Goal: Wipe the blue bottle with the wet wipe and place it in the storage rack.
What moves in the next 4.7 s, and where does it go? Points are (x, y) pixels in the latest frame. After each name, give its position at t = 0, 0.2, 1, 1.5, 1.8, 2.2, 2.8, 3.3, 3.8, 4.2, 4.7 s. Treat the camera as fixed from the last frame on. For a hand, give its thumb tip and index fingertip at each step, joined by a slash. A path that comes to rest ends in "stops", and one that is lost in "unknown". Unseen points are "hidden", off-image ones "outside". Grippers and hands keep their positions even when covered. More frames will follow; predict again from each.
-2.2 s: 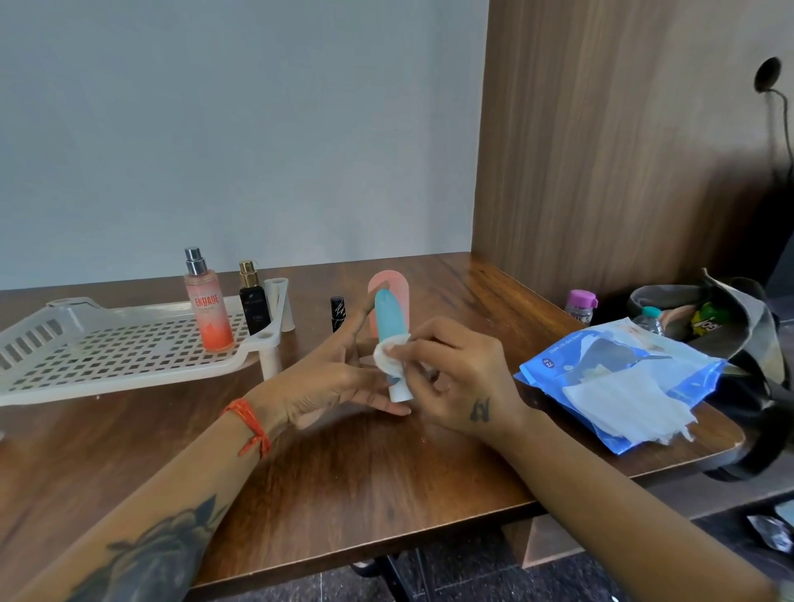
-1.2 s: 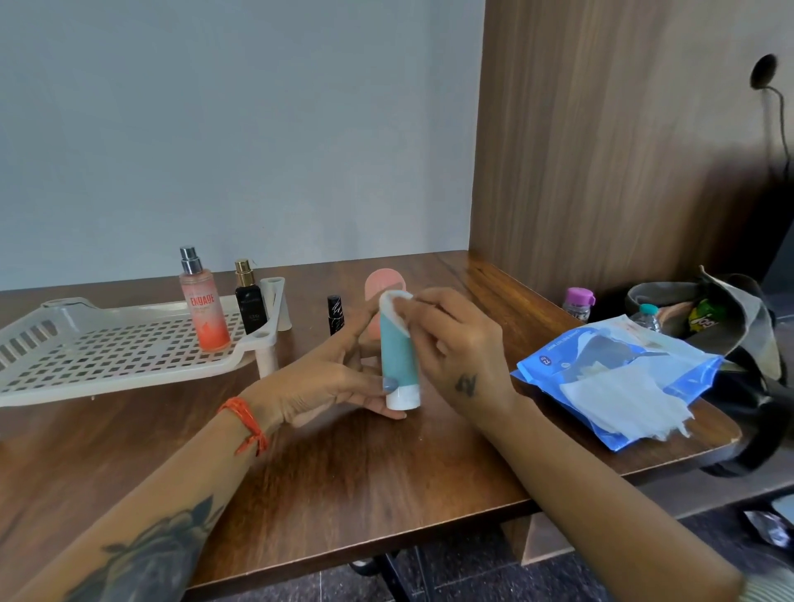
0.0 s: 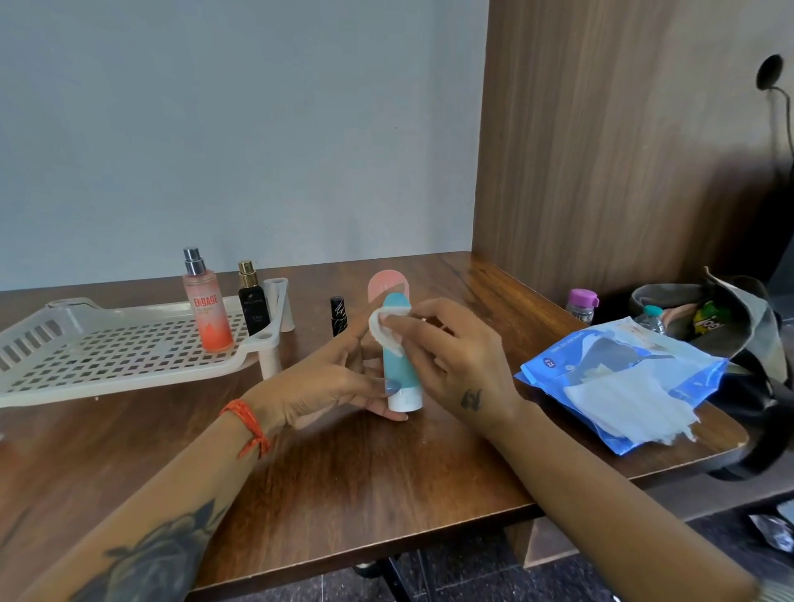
blue squeeze bottle: (399, 355) (400, 352) (399, 352) (394, 344) (395, 347) (393, 333) (391, 335) (404, 366) (398, 351) stops
white wet wipe: (386, 328) (417, 315) (401, 318) (412, 326) (393, 334) (390, 343) (385, 365) (420, 332) (414, 313) (381, 330) (389, 345)
left hand: (400, 394)/(407, 307) (398, 395)/(404, 296) (401, 393)/(409, 299) (401, 381)/(398, 278) (399, 391)/(401, 285) (399, 391)/(398, 283) (395, 390)/(394, 280) (404, 412)/(410, 306) (402, 405)/(405, 292) (398, 402)/(405, 293) (396, 401)/(401, 291)
right hand: (401, 325)/(396, 311) (419, 316)/(421, 312) (413, 321)/(406, 306) (416, 322)/(413, 309) (407, 334)/(399, 317) (406, 347)/(393, 330) (399, 361)/(387, 351) (423, 327)/(418, 314) (421, 312)/(415, 299) (401, 334)/(390, 315) (406, 345)/(399, 328)

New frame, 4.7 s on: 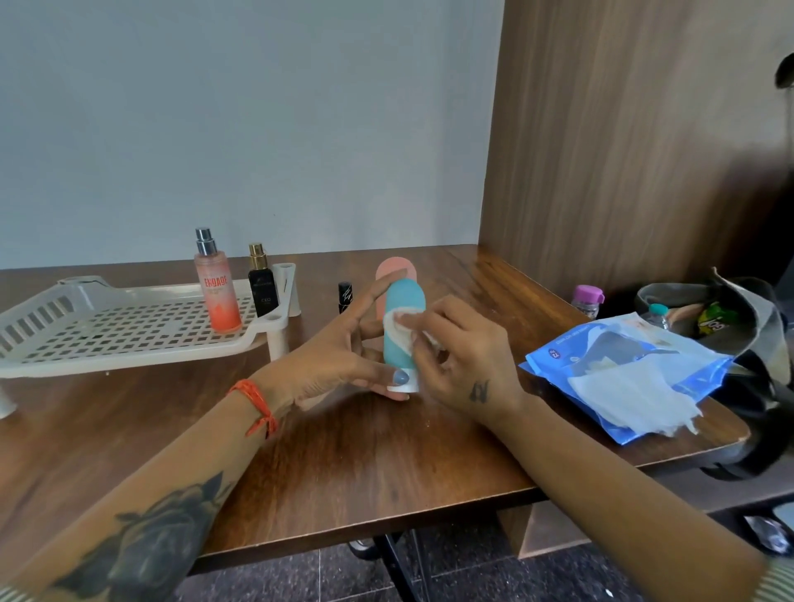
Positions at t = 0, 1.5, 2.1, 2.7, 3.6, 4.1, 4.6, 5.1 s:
blue squeeze bottle: (402, 335) (391, 305) (376, 298) (379, 294) (375, 292) (380, 292) (390, 309) (238, 223)
white wet wipe: (397, 329) (418, 315) (402, 324) (397, 348) (417, 335) (434, 373) (444, 369) (444, 369)
left hand: (402, 384)/(410, 277) (403, 348)/(387, 249) (404, 337)/(366, 250) (410, 333)/(356, 241) (398, 335)/(360, 245) (388, 341)/(368, 257) (387, 361)/(393, 272) (163, 228)/(189, 156)
right hand: (414, 329)/(406, 313) (417, 318)/(417, 306) (418, 322)/(409, 317) (402, 353)/(386, 341) (424, 337)/(428, 330) (442, 360)/(431, 353) (387, 284)/(376, 249) (236, 194)/(238, 164)

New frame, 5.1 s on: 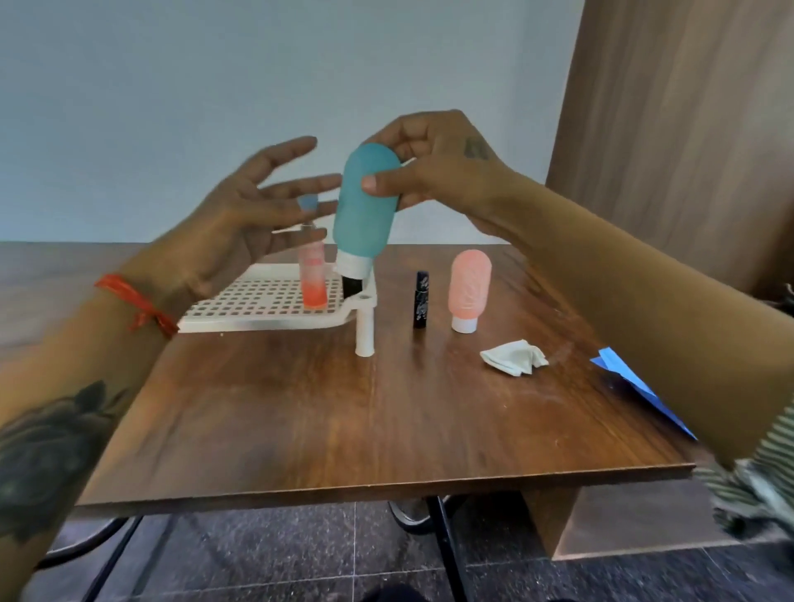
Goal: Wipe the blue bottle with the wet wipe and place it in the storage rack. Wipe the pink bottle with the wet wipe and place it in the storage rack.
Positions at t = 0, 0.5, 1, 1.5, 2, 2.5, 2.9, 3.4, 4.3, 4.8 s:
blue squeeze bottle: (365, 211) (266, 216) (271, 260) stops
pink squeeze bottle: (469, 290) (469, 290) (469, 290) (469, 290) (469, 290) (469, 290) (469, 290) (469, 290) (476, 293) (493, 322)
white wet wipe: (514, 357) (514, 357) (514, 357) (514, 357) (514, 357) (514, 357) (514, 357) (506, 360) (494, 269) (520, 288)
left hand: (322, 211)/(323, 151) (234, 202)/(240, 194) (225, 207)/(245, 216) (228, 210)/(246, 219) (229, 209)/(246, 219) (242, 166)/(231, 152) (427, 199)/(404, 161) (505, 314)/(497, 281) (502, 306)/(478, 262) (500, 350)/(485, 283)
right hand: (365, 185)/(365, 159) (261, 202)/(266, 177) (263, 245)/(266, 222) (260, 246)/(266, 225) (261, 243)/(262, 221) (272, 182)/(280, 157) (424, 186)/(427, 153) (497, 361)/(494, 341) (481, 275)/(486, 275) (507, 288)/(504, 286)

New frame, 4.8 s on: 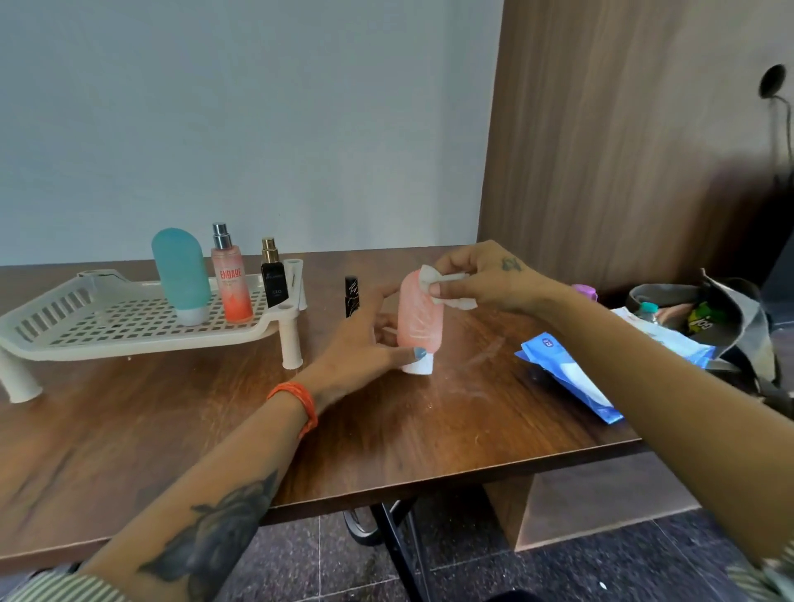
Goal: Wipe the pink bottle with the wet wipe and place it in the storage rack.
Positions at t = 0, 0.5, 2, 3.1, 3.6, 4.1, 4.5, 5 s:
pink squeeze bottle: (419, 321) (403, 315) (403, 317) (398, 316) (397, 317) (396, 317) (398, 316) (394, 309)
white wet wipe: (442, 285) (421, 285) (408, 294) (416, 319) (406, 304) (390, 301) (405, 307) (380, 324)
left hand: (424, 349)/(408, 283) (419, 342)/(401, 285) (413, 344)/(400, 284) (408, 349)/(392, 283) stops
right hand: (427, 286)/(426, 284) (423, 284)/(418, 275) (422, 303)/(412, 284) (417, 316)/(410, 311) (413, 304)/(402, 292) (404, 305)/(390, 294) (418, 307)/(404, 301) (394, 327)/(380, 325)

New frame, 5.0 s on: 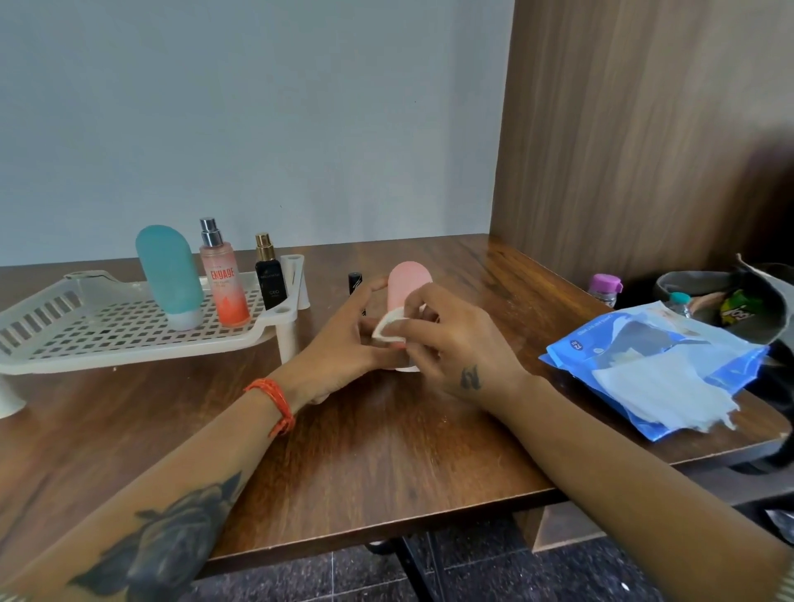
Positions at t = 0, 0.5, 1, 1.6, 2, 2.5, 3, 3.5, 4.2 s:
pink squeeze bottle: (406, 310) (411, 316) (410, 316) (410, 312) (411, 314) (409, 315) (411, 313) (424, 283) (422, 315)
white wet wipe: (390, 328) (428, 338) (430, 329) (408, 341) (423, 349) (433, 365) (417, 331) (387, 322) (442, 272)
right hand: (405, 333)/(390, 329) (421, 335)/(423, 330) (425, 324)/(425, 322) (415, 342)/(405, 338) (421, 342)/(419, 341) (428, 341)/(426, 344) (420, 331)/(416, 325) (398, 334)/(397, 331) (451, 285)/(443, 265)

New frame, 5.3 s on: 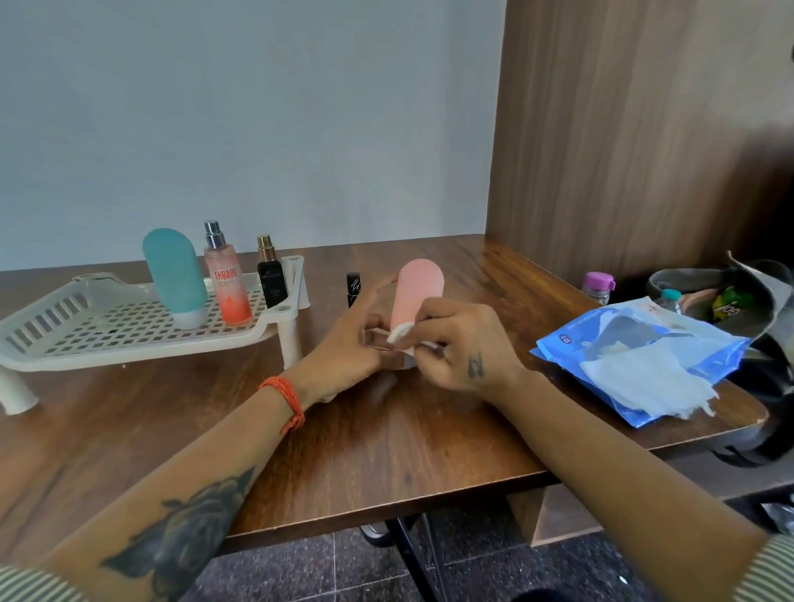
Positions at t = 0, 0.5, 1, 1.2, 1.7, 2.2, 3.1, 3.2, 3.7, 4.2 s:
white wet wipe: (403, 335) (437, 284) (413, 331) (430, 298) (411, 328) (427, 286) (429, 290) (418, 292) (409, 289) (415, 280)
left hand: (417, 362)/(407, 272) (413, 361)/(398, 272) (415, 356)/(397, 270) (409, 355)/(391, 271) (412, 349)/(400, 271) (416, 351)/(405, 267) (409, 349)/(408, 282) stops
right hand: (416, 337)/(396, 336) (442, 289)/(440, 274) (427, 320)/(420, 321) (435, 298)/(432, 291) (410, 323)/(408, 318) (432, 289)/(427, 274) (434, 297)/(431, 297) (425, 299)/(422, 288) (423, 295)/(418, 277) (426, 286)/(424, 268)

